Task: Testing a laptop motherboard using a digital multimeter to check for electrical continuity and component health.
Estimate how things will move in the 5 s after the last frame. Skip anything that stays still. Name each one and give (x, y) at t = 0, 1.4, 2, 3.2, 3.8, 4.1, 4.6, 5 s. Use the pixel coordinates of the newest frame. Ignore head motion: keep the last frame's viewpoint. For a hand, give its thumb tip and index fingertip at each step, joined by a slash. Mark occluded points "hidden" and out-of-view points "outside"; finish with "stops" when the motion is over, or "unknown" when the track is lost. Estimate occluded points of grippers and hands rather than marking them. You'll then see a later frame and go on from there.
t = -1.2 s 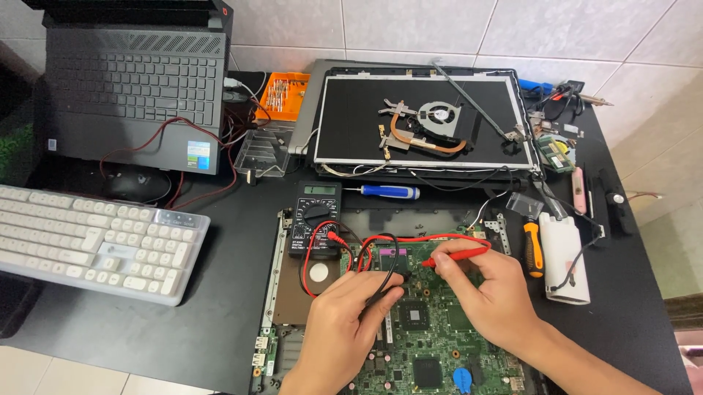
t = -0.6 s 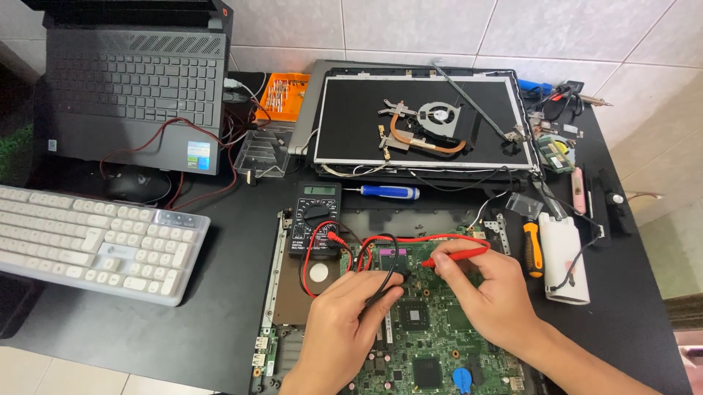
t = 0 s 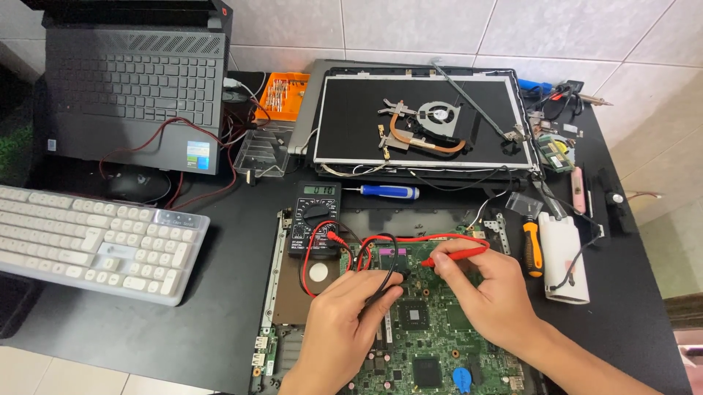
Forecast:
red multimeter probe: (457, 256) (462, 249) (496, 226) (430, 303) stops
black multimeter probe: (379, 294) (379, 295) (383, 295) (352, 330) stops
left hand: (396, 292)/(399, 283) (395, 293)/(397, 283) (398, 297)/(401, 284) (366, 325)/(371, 329) stops
right hand: (440, 259)/(435, 263) (447, 253)/(439, 256) (480, 233)/(472, 233) (410, 313)/(410, 323) stops

